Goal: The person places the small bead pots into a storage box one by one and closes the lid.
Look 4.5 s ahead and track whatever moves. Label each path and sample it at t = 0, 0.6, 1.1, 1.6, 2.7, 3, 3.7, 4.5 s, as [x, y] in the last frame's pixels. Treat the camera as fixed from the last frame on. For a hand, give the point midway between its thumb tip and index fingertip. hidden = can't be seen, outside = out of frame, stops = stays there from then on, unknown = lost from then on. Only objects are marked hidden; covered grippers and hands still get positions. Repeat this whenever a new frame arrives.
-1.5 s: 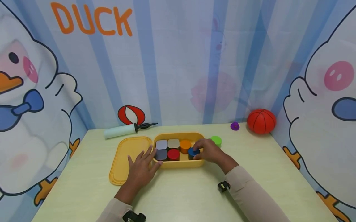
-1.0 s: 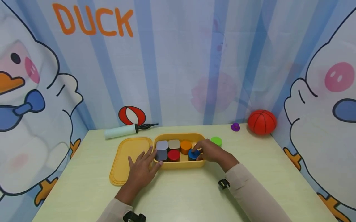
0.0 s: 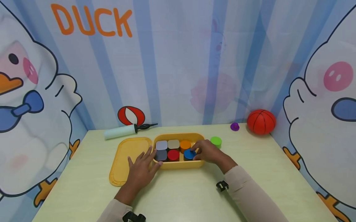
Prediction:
right hand: [191, 152] [189, 151] [193, 144] [202, 138] [209, 139] stops

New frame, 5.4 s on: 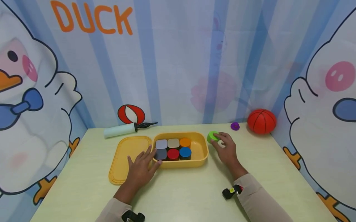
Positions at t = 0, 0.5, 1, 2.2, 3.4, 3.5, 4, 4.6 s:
green bead pot: [212, 136] [208, 136] [200, 140] [196, 147] stops
right hand: [209, 135] [205, 136] [199, 138] [195, 143] [194, 146] [194, 145] [194, 143] [192, 138]

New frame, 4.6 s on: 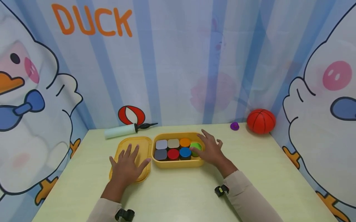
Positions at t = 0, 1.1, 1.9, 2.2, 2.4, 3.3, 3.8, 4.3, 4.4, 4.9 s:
left hand: [146, 149] [131, 152] stops
right hand: [192, 139] [171, 146] [151, 161] [147, 168] [143, 172] [147, 177] [146, 176] [144, 177] [143, 177] [140, 175]

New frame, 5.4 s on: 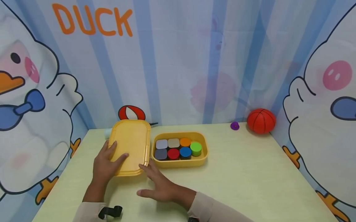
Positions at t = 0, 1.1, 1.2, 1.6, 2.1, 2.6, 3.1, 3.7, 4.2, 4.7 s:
yellow storage box lid: [130, 147] [149, 149] [151, 148] [159, 138] [165, 136] [169, 133] [173, 125] [171, 123] [169, 125] [174, 128]
left hand: [125, 145] [142, 142] [142, 142] [144, 144] [150, 145] [151, 144] [153, 137] [150, 132] [147, 129] [150, 129]
right hand: [141, 171] [172, 133] [174, 133] [183, 129] [187, 129] [189, 128] [193, 125] [192, 122] [196, 119] [201, 119]

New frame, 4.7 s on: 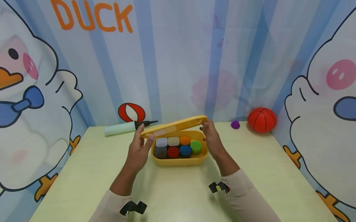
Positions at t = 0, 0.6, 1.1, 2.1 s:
yellow storage box lid: [174, 126] [177, 133] [180, 139] hidden
left hand: [150, 127] [154, 133] [160, 140] unknown
right hand: [201, 118] [200, 125] [199, 136] unknown

